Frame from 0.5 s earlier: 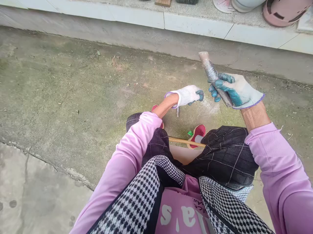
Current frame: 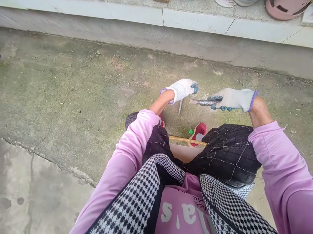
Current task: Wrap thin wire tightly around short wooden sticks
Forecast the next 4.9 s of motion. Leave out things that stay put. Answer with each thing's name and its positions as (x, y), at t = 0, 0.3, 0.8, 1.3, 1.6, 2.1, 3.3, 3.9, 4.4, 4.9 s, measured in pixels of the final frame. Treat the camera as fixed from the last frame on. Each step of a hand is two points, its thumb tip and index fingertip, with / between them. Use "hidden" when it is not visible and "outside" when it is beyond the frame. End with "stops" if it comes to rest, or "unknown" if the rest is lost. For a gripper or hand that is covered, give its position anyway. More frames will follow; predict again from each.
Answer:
thick wooden stick wrapped with wire: (209, 102) (217, 79) (211, 87) (213, 88) (205, 95) (188, 99) (211, 95) (210, 89) (213, 82) (212, 82)
thin stick wound with wire: (181, 105) (185, 105) (186, 105) (188, 104) (188, 103) (188, 110) (192, 105) (189, 108) (189, 109) (185, 109)
left hand: (192, 92)/(194, 95) (195, 91)/(201, 93) (193, 91)/(194, 96) (196, 88)/(196, 89) (203, 75)/(201, 76) (205, 71)/(212, 71) (196, 92)/(198, 94) (195, 93)/(197, 95) (199, 96)/(200, 97) (191, 90)/(193, 93)
right hand: (211, 110)/(211, 108) (214, 94)/(215, 87) (212, 95)/(211, 91) (210, 100)/(206, 93) (205, 107)/(205, 102) (190, 106)/(180, 108) (209, 107)/(206, 100) (211, 97)/(208, 94) (206, 95)/(210, 92) unknown

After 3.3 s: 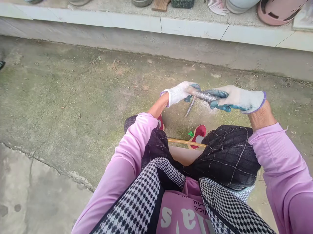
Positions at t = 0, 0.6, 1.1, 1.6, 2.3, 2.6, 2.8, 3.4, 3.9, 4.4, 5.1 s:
thick wooden stick wrapped with wire: (209, 97) (208, 91) (211, 84) (210, 84) (208, 85) (204, 98) (202, 106) (213, 78) (216, 64) (205, 83) (205, 90)
thin stick wound with wire: (190, 107) (188, 110) (187, 111) (184, 111) (183, 114) (183, 112) (183, 111) (185, 107) (186, 105) stops
left hand: (195, 94)/(197, 97) (194, 95)/(195, 97) (197, 99)/(199, 99) (190, 93)/(192, 96) (198, 101)/(198, 104) (194, 96)/(196, 99) (195, 97)/(196, 100) (199, 93)/(203, 92) (198, 87)/(203, 89) (195, 87)/(199, 74) (202, 62)/(199, 75)
right hand: (208, 108)/(204, 102) (210, 99)/(206, 96) (205, 97)/(208, 94) unknown

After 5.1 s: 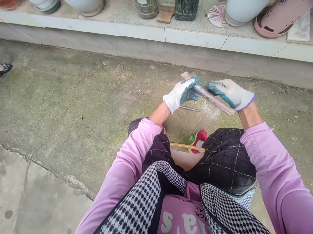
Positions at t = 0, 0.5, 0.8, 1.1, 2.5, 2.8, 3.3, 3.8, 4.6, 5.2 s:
thick wooden stick wrapped with wire: (207, 94) (184, 77) (200, 88) (187, 74) (194, 82) (187, 74) (186, 82) (184, 91) (191, 83) (191, 90)
thin stick wound with wire: (189, 109) (186, 108) (187, 109) (187, 109) (183, 108) (181, 108) (182, 109) (178, 112) (177, 113) (185, 112)
left hand: (203, 69)/(200, 80) (185, 68)/(181, 66) (195, 64)/(192, 73) (185, 61)/(182, 63) (178, 64)/(183, 64) (178, 62)/(182, 59) unknown
right hand: (202, 87)/(207, 94) (194, 94)/(197, 96) (200, 87)/(203, 90) (190, 97)/(191, 99) (190, 90)/(194, 93) (182, 89)/(187, 91) (188, 94)/(190, 94) (179, 100)/(193, 101) (191, 96)/(194, 97) (209, 88)/(209, 89)

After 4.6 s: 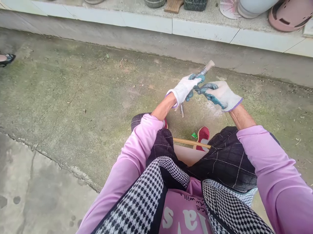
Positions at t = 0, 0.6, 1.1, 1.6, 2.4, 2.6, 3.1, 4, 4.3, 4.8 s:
thick wooden stick wrapped with wire: (198, 78) (197, 85) (198, 83) (200, 84) (204, 86) (201, 73) (199, 88) (197, 99) (195, 83) (191, 80)
thin stick wound with wire: (182, 109) (190, 108) (188, 112) (188, 112) (188, 119) (188, 118) (188, 120) (192, 121) (193, 121) (195, 121)
left hand: (207, 75)/(201, 81) (200, 92)/(196, 92) (209, 76)/(203, 78) unknown
right hand: (197, 92)/(200, 93) (217, 84)/(216, 85) (200, 90)/(205, 92) (199, 88)/(208, 89) (200, 81)/(208, 86) (191, 89)/(195, 93) (206, 88)/(207, 89) (207, 87)/(213, 88) (203, 85)/(208, 87) (196, 90)/(198, 91)

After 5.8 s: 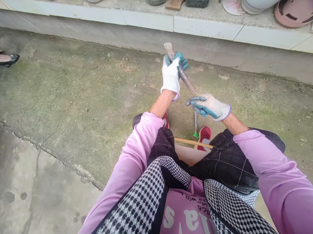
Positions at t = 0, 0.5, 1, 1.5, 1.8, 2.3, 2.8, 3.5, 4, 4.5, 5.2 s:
thick wooden stick wrapped with wire: (182, 73) (199, 82) (194, 78) (200, 89) (196, 81) (210, 69) (212, 97) (210, 83) (211, 95) (200, 116) (210, 92)
thin stick wound with wire: (196, 121) (197, 119) (198, 118) (200, 118) (200, 118) (200, 118) (199, 111) (198, 113) (197, 110) (197, 108) (198, 107)
left hand: (180, 53)/(176, 51) (193, 60)/(197, 61) (203, 76)/(201, 69) (199, 62)/(203, 66) (186, 61)/(193, 56) (204, 67)/(206, 76) (194, 88)/(194, 91) (200, 95)/(199, 98) unknown
right hand: (185, 105)/(189, 106) (198, 86)/(202, 88) (198, 88)/(202, 92) (204, 84)/(208, 86) (197, 83)/(200, 87) (201, 80)/(208, 84) (218, 103)/(219, 104) (217, 92)/(217, 90) (220, 102)/(220, 101) (211, 119)/(214, 118) (219, 99)/(218, 98)

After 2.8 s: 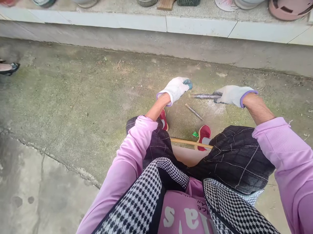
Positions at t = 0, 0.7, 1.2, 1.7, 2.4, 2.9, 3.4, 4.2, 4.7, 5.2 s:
thick wooden stick wrapped with wire: (208, 96) (206, 82) (207, 94) (197, 116) (206, 91) (204, 93) (205, 95) (207, 78) (200, 104) (207, 88)
thin stick wound with wire: (194, 112) (193, 113) (193, 111) (192, 108) (193, 108) (191, 106) (188, 104) (190, 104) (190, 102) (190, 101)
left hand: (189, 88)/(189, 91) (196, 95)/(195, 98) unknown
right hand: (215, 101)/(216, 103) (213, 91)/(213, 89) (217, 101)/(216, 100) (208, 118)/(211, 117) (215, 97)/(215, 97) (208, 109)/(206, 101) (213, 101)/(212, 99) (211, 89)/(211, 89) (204, 114)/(207, 110) (211, 95)/(211, 94)

